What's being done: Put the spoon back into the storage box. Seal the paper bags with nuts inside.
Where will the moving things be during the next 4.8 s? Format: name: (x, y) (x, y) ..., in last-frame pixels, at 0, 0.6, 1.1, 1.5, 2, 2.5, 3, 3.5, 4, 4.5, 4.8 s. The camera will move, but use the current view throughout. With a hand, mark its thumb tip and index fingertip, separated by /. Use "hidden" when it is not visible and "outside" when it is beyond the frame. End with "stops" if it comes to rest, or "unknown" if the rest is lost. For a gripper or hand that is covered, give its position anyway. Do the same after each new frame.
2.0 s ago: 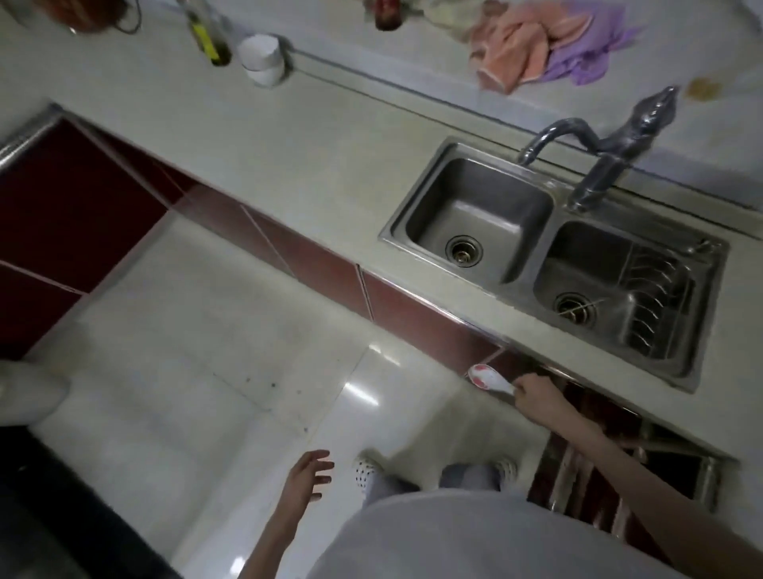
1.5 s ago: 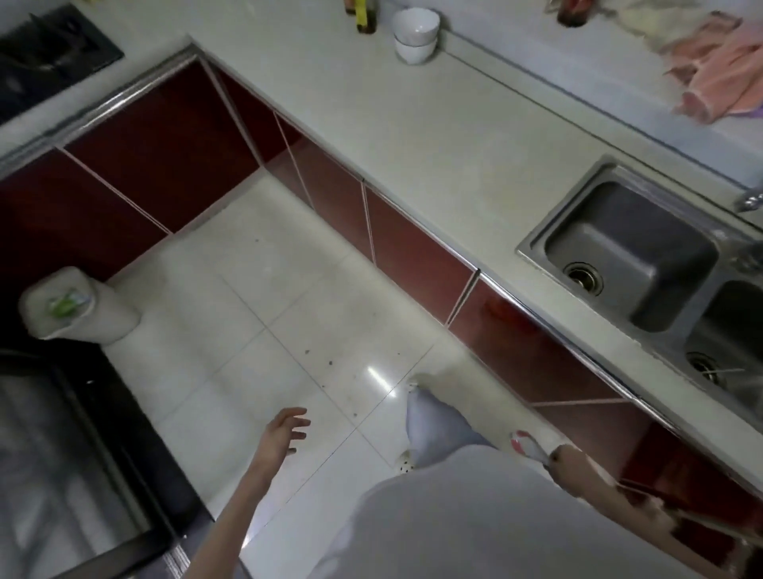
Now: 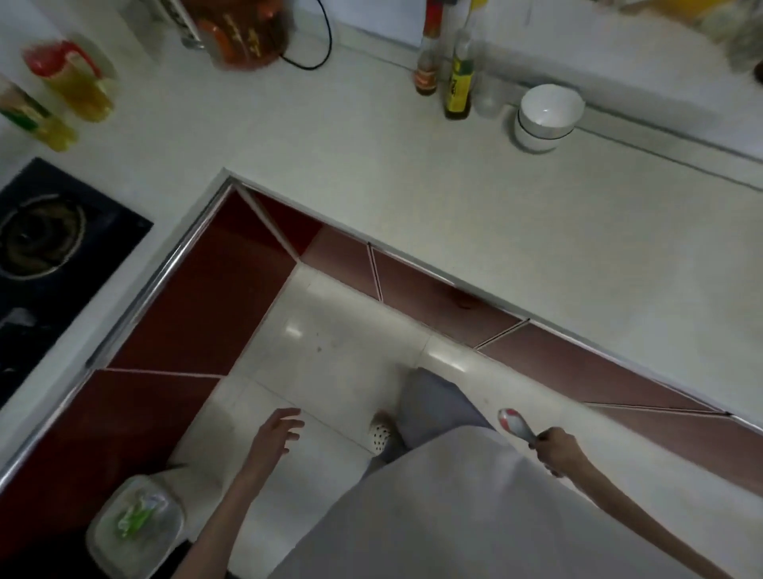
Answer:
white spoon with red pattern: (517, 426) (413, 208) outside outside outside outside outside outside hidden hidden hidden
left hand: (296, 423)/(302, 416) (281, 227)/(290, 221) (298, 112)/(309, 108) (294, 98)/(303, 97) (286, 104)/(297, 103) (291, 95)/(301, 95) (300, 104)/(309, 107) (362, 178)/(364, 183) (481, 275)/(482, 288) (547, 347)/(545, 359) (644, 395)/(646, 408)
right hand: (540, 449)/(541, 459) (431, 218)/(425, 224) outside outside outside outside (421, 13)/(409, 10) (377, 343)/(379, 327) (330, 466)/(329, 456) (475, 577)/(478, 558) outside

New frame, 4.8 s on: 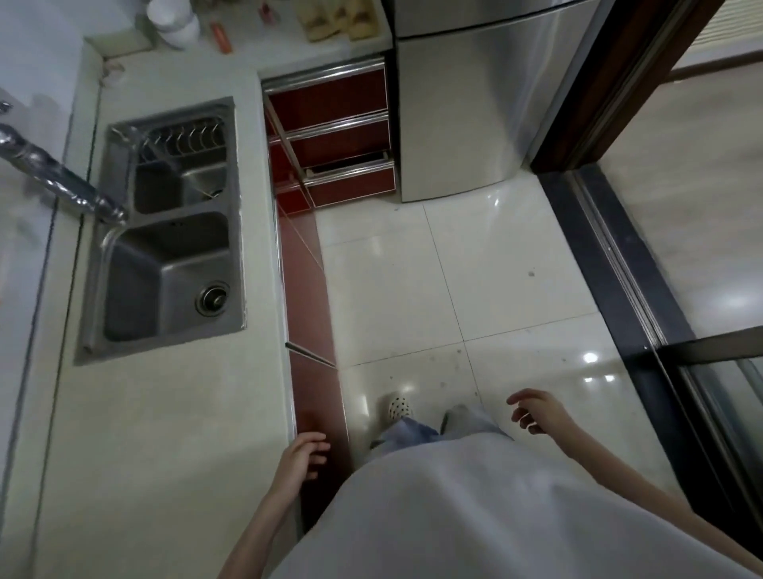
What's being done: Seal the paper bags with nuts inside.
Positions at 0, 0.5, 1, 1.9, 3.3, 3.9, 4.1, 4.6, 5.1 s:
brown paper bag of nuts: (317, 21) (317, 21) (317, 21) (317, 21) outside outside outside outside outside
left hand: (316, 448)/(326, 441) (307, 275)/(317, 272) (297, 216)/(305, 211) (275, 27)/(278, 22) outside outside outside outside outside
right hand: (527, 407)/(511, 409) (520, 335)/(505, 335) (466, 140)/(451, 146) (342, 12)/(332, 8) outside outside outside outside outside

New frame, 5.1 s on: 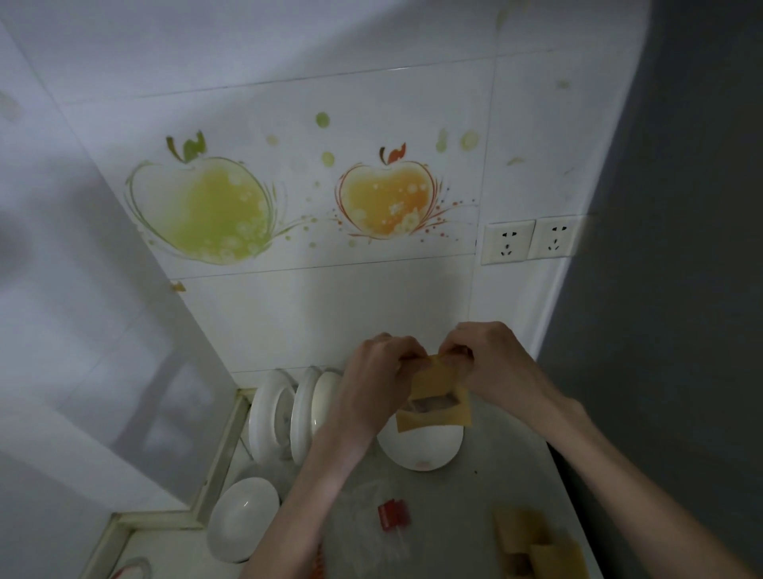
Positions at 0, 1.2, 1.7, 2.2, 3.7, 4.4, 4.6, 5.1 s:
brown paper bag of nuts: (434, 394) (438, 396) (450, 432) (431, 560) (432, 532) stops
brown paper bag of nuts: (557, 563) (557, 563) (557, 563) (557, 563) outside (470, 482) (440, 430) (427, 359)
left hand: (422, 359)/(428, 359) (419, 375)/(423, 376) (419, 397)/(424, 396) (404, 548)/(417, 547) (533, 558)/(532, 537) (459, 455)/(461, 461) (429, 405)/(429, 405) (428, 342)/(425, 318)
right hand: (449, 356)/(440, 361) (461, 377)/(451, 375) (459, 383)/(468, 398) (453, 563)/(449, 569) (564, 570)/(575, 562) (474, 463)/(473, 460) (445, 408)/(443, 404) (443, 334)/(422, 330)

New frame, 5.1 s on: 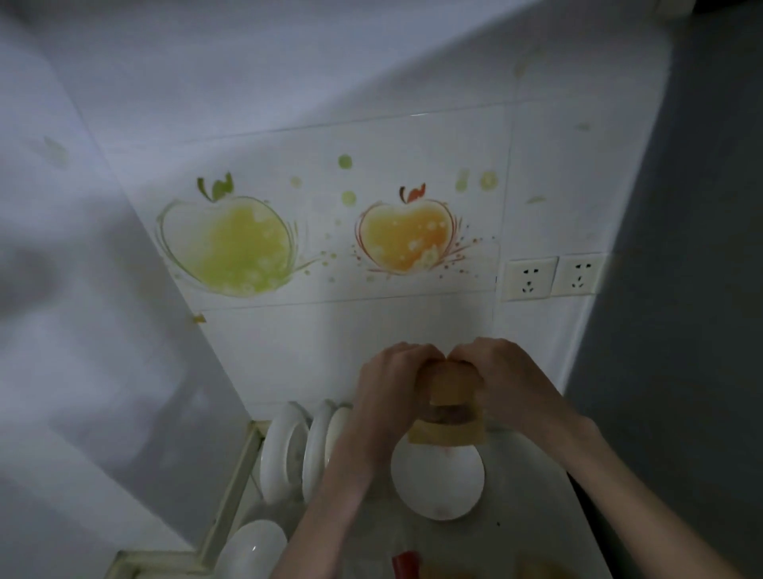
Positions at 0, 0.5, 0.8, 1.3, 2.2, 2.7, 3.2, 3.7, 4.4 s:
brown paper bag of nuts: (448, 405) (463, 411) (467, 431) (478, 432) (464, 492) outside outside (484, 577) (484, 577)
brown paper bag of nuts: (540, 567) (540, 567) (540, 567) (540, 567) (540, 567) (540, 567) (534, 568) (555, 551) (537, 466)
left hand: (449, 388)/(446, 360) (440, 383)/(455, 376) (466, 410)/(460, 398) (481, 408)/(482, 398) (443, 470)/(440, 461) outside outside/(461, 569) outside/(524, 556) (509, 473)/(511, 471)
right hand: (464, 378)/(442, 373) (467, 385)/(452, 374) (480, 398)/(463, 393) (510, 407)/(488, 404) (483, 445)/(489, 459) outside outside outside (534, 482)/(523, 480)

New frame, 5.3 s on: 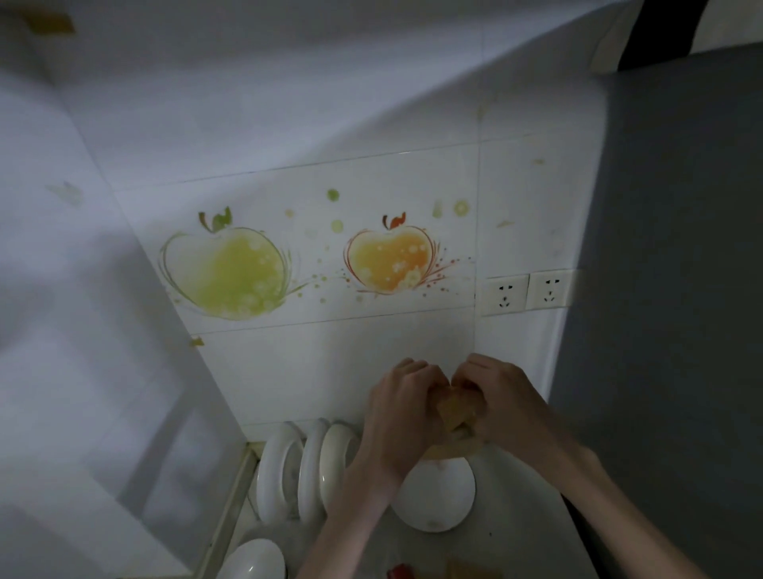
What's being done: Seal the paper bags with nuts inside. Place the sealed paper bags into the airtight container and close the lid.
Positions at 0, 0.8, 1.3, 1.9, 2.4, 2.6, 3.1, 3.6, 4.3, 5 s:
brown paper bag of nuts: (455, 421) (471, 453) (470, 463) outside outside outside outside outside hidden hidden
left hand: (449, 405)/(446, 394) (459, 415)/(460, 413) (425, 423)/(444, 422) (427, 536)/(427, 546) outside outside outside outside unknown
right hand: (464, 404)/(455, 396) (502, 421)/(484, 420) (492, 412)/(488, 423) (464, 576)/(460, 558) outside outside outside outside outside unknown

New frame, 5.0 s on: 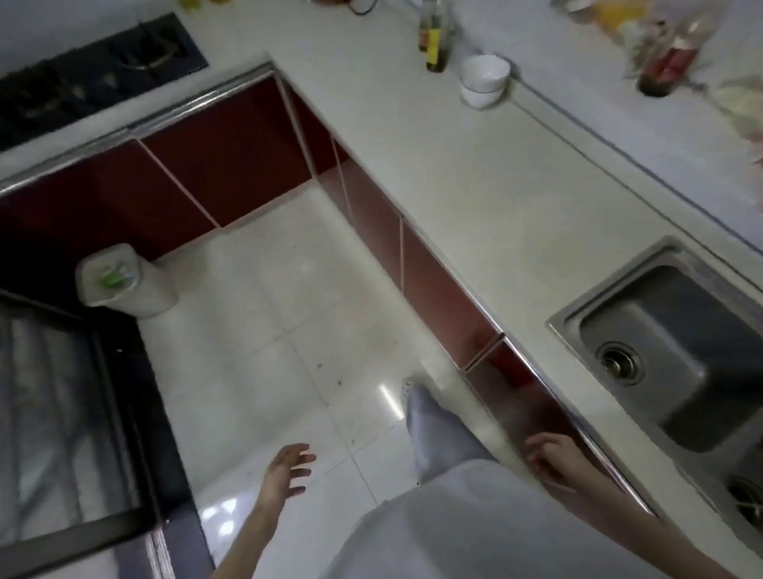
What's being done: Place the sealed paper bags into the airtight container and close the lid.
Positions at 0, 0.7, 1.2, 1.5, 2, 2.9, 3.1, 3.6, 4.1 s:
left hand: (296, 456)/(310, 453) (223, 359)/(236, 358) (154, 258)/(169, 259) (126, 206)/(138, 207) (96, 178)/(109, 179) outside outside outside outside
right hand: (551, 462)/(531, 455) (376, 257)/(363, 260) (321, 208)/(311, 213) (306, 200)/(301, 204) (236, 124)/(228, 129) outside outside outside outside

